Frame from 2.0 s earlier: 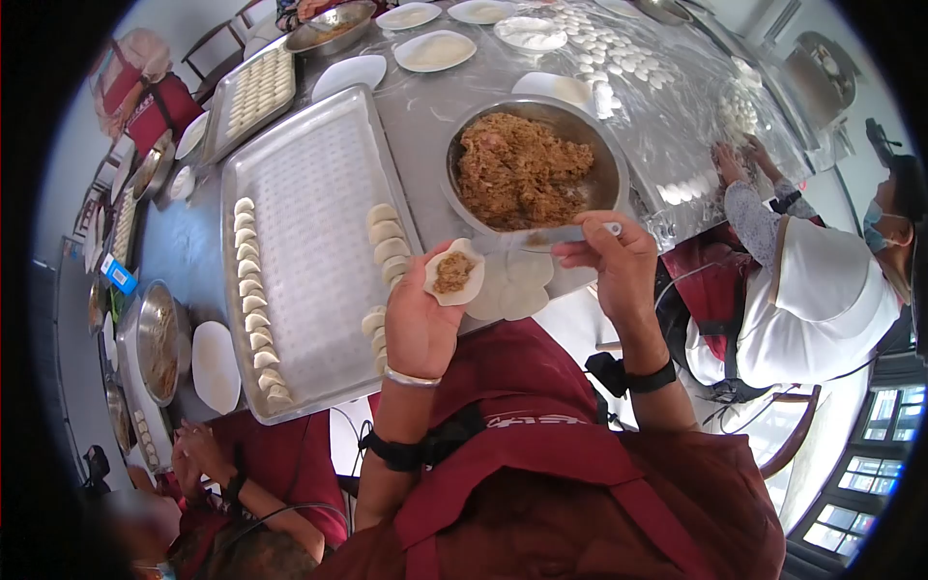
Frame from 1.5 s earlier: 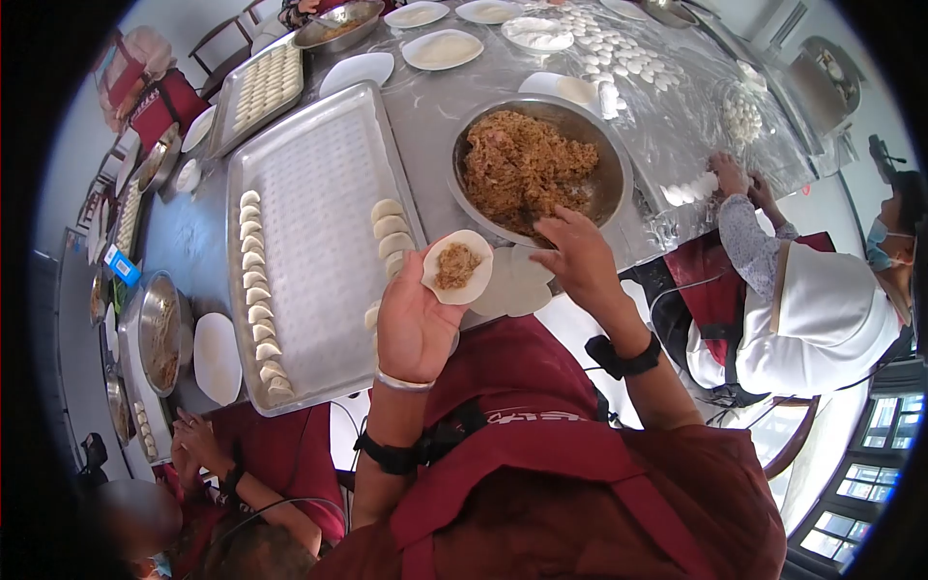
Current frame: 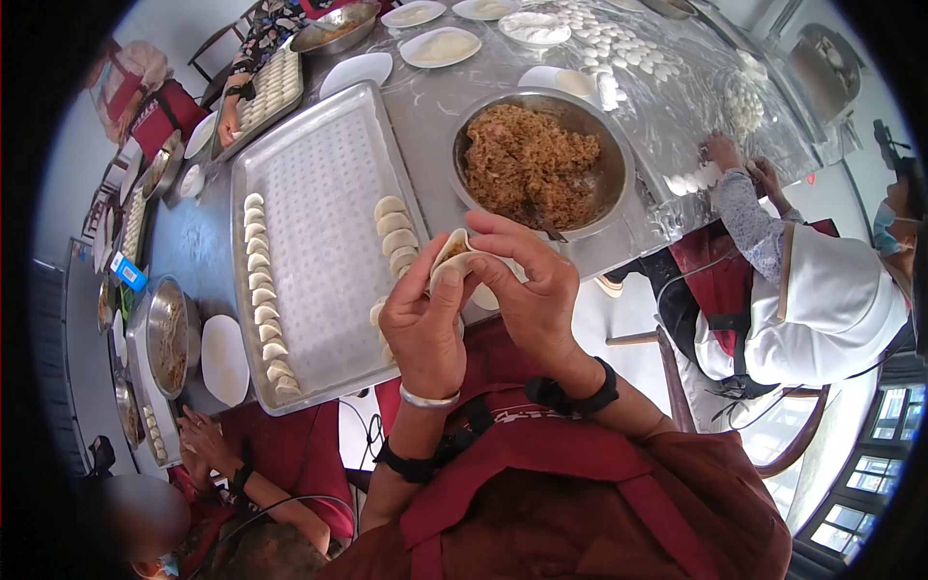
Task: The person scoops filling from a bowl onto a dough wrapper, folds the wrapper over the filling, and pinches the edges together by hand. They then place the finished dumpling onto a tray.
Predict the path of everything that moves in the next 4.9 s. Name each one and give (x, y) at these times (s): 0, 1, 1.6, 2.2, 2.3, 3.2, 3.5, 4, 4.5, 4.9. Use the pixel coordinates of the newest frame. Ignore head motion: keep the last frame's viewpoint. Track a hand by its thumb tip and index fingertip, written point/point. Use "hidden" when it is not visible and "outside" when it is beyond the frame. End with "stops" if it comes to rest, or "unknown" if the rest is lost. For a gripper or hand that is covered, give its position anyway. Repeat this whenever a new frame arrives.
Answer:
filled dough wrapper (dumpling): (454, 258) (447, 286) (443, 290) (441, 287) (449, 286) (427, 279) (429, 283) (435, 292) (439, 287) (442, 288)
left hand: (448, 270)/(443, 234) (456, 286)/(452, 253) (446, 293)/(445, 260) (444, 296)/(440, 261) (444, 298)/(440, 263) (439, 289)/(423, 249) (442, 289)/(430, 250) (447, 294)/(434, 253) (445, 291)/(430, 252) (457, 300)/(440, 249)
right hand: (473, 261)/(476, 240) (468, 284)/(462, 261) (464, 293)/(458, 269) (462, 294)/(454, 271) (462, 297)/(451, 268) (448, 281)/(445, 268) (450, 285)/(444, 266) (450, 292)/(443, 274) (446, 295)/(439, 277) (451, 301)/(442, 275)

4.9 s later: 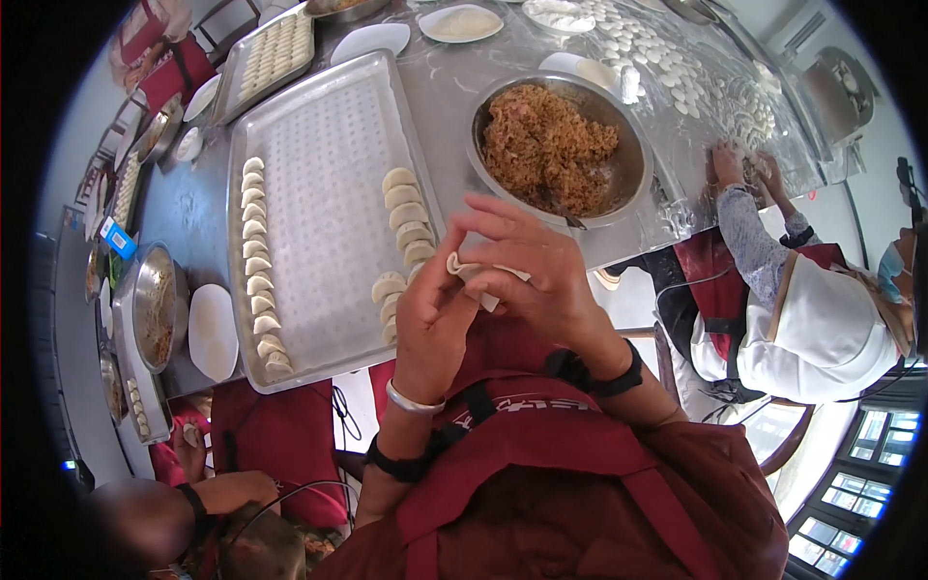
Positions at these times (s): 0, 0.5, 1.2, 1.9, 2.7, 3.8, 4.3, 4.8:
filled dough wrapper (dumpling): (464, 268) (462, 269) (458, 271) (466, 262) (468, 271) (467, 306) (446, 267) (442, 268)
left hand: (479, 282)/(462, 226) (482, 284)/(466, 236) (473, 280)/(462, 234) (439, 264)/(458, 220) (444, 269)/(465, 224) (413, 266)/(469, 248) (455, 279)/(453, 236) (441, 276)/(445, 238)
right hand: (474, 282)/(467, 254) (471, 295)/(455, 271) (460, 280)/(447, 237) (461, 268)/(452, 210) (477, 253)/(475, 238) (470, 302)/(460, 286) (460, 263)/(455, 248) (457, 272)/(449, 250)

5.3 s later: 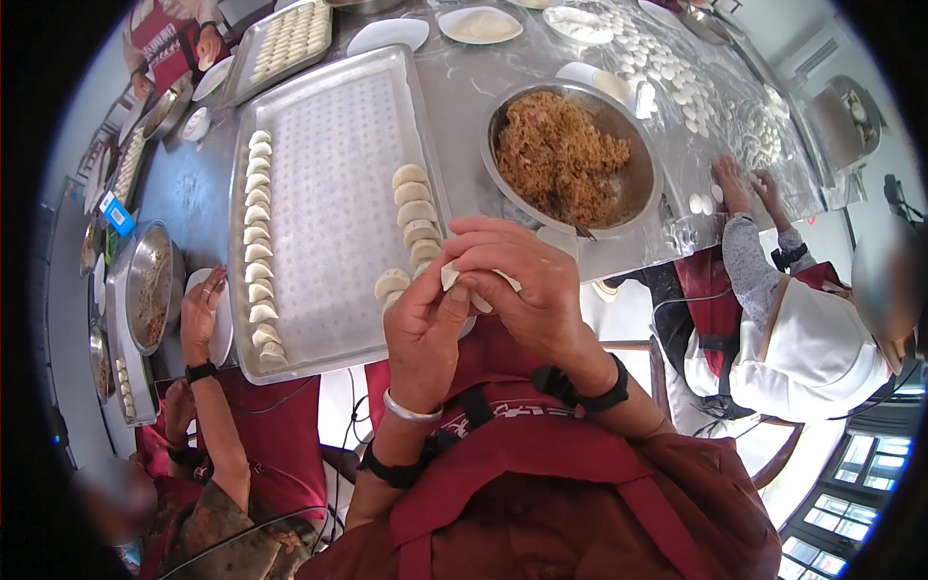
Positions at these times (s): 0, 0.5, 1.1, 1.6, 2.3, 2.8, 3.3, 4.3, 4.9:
filled dough wrapper (dumpling): (457, 280) (458, 288) (455, 298) (453, 305) (405, 318) (481, 367) (469, 420) (534, 359) (549, 373)
left hand: (464, 284)/(458, 245) (464, 292)/(468, 255) (472, 299)/(482, 280) (448, 310)/(456, 279) (356, 294)/(407, 287) (451, 348)/(494, 347) (438, 412)/(478, 379) (500, 342)/(544, 317) (518, 359)/(563, 338)
right hand: (465, 279)/(464, 261) (464, 291)/(466, 272) (460, 296)/(461, 282) (564, 279)/(558, 261) (618, 233)/(623, 220) (621, 233)/(623, 218) (614, 238)/(621, 225) (584, 363)/(597, 336) (557, 370)/(567, 358)

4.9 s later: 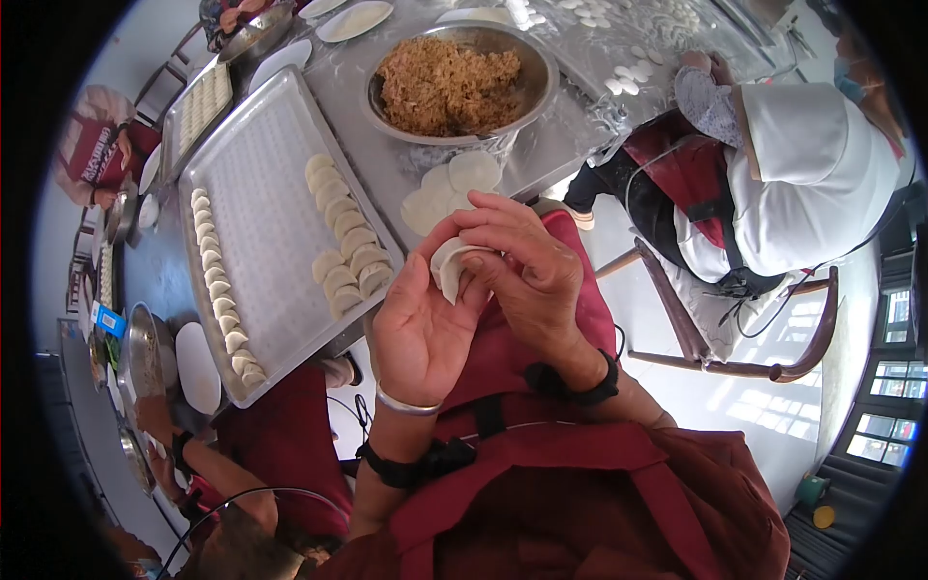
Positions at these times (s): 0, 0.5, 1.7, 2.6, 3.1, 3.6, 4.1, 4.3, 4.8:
filled dough wrapper (dumpling): (454, 264) (453, 272) (447, 285) (447, 293) (374, 273) (304, 239) (324, 238) (321, 236) (318, 243)
left hand: (403, 256)/(455, 220) (396, 258)/(459, 230) (396, 283)/(455, 258) (393, 278)/(447, 261) (367, 273)/(384, 247) (304, 242)/(305, 225) (320, 240)/(320, 227) (316, 242)/(317, 227) (298, 251)/(295, 231)
right hand: (466, 261)/(466, 238) (460, 268)/(459, 237) (452, 286)/(445, 272) (449, 312)/(443, 259) (468, 291)/(459, 258) (508, 269)/(497, 256) (503, 260)/(493, 247) (505, 259)/(496, 247) (488, 220)/(479, 231)

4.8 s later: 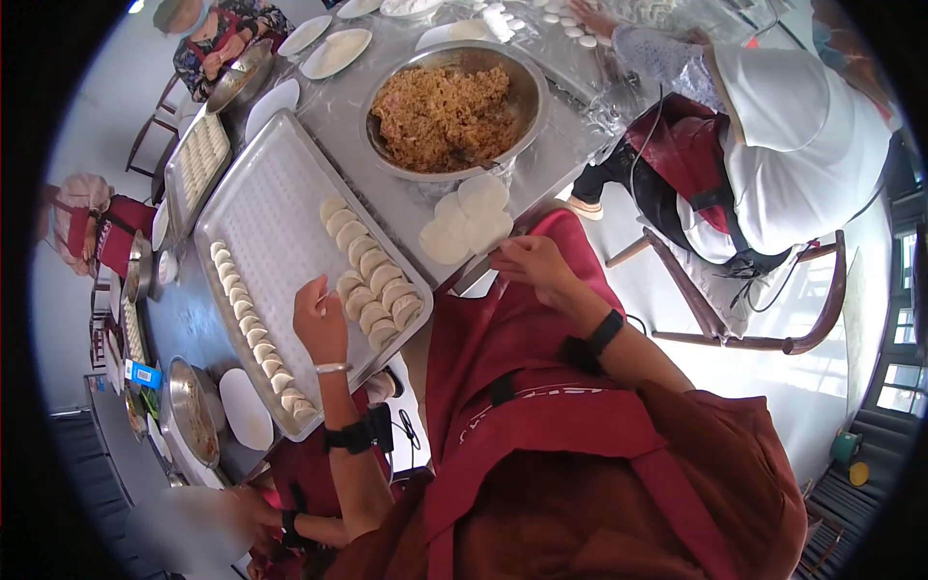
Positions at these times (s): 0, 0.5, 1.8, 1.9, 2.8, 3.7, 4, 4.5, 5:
round dough wrapper: (492, 232) (498, 215) (469, 296) (470, 299) (463, 302) (446, 282) (408, 247) (393, 195) (384, 209)
flat metal filling spatula: hidden hidden hidden hidden (492, 102) (490, 86) (492, 89) (461, 155) (417, 206)
scoop of brown filling: hidden hidden hidden hidden hidden (446, 94) (443, 90) (392, 177) (369, 206)
left hand: (330, 296)/(324, 278) (456, 285)/(462, 274) (443, 288)/(465, 272) (443, 290)/(466, 275) (434, 292)/(460, 274) (421, 280)/(440, 256) (366, 247)/(399, 222) (345, 200)/(377, 172) (331, 213)/(366, 186)
right hand: (502, 242)/(495, 251) (513, 202)/(496, 209) (454, 166)/(454, 158) (451, 162)/(451, 154) (511, 81)/(506, 90) (516, 76)/(511, 79) (526, 81)/(514, 83) (499, 133)/(482, 135) (462, 225)/(442, 212)

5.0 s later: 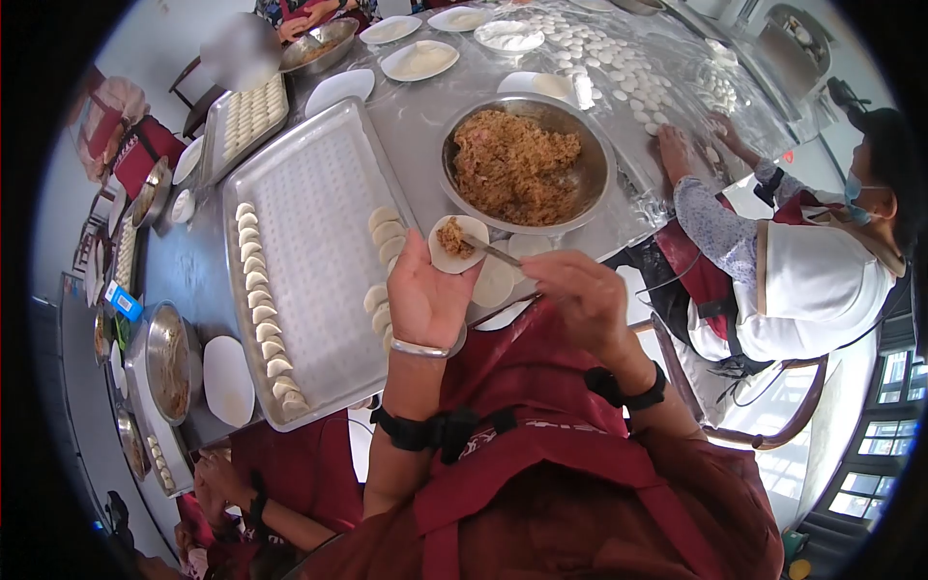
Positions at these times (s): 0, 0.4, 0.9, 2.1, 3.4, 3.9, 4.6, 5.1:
round dough wrapper: (458, 244) (467, 257) (475, 278) (486, 268) (502, 208) (501, 219) (496, 254) (492, 281)
flat metal filling spatula: (505, 257) (533, 252) (529, 265) (549, 257) (586, 175) (569, 216) (557, 245) (553, 252)
scoop of brown filling: (454, 239) (461, 253) (471, 278) (482, 267) (497, 211) (497, 220) (493, 255) (491, 282)
left hand: (409, 231)/(449, 216) (415, 246)/(462, 229) (426, 264)/(470, 247) (444, 249)/(481, 243) (462, 184)/(496, 187) (460, 197)/(498, 196) unknown
right hand: (538, 286)/(528, 271) (586, 238)/(566, 235) (579, 246)/(563, 244) (589, 258)/(573, 250) (603, 178)/(600, 174) (612, 197)/(597, 197) (600, 222)/(586, 223) (596, 233)/(584, 232)

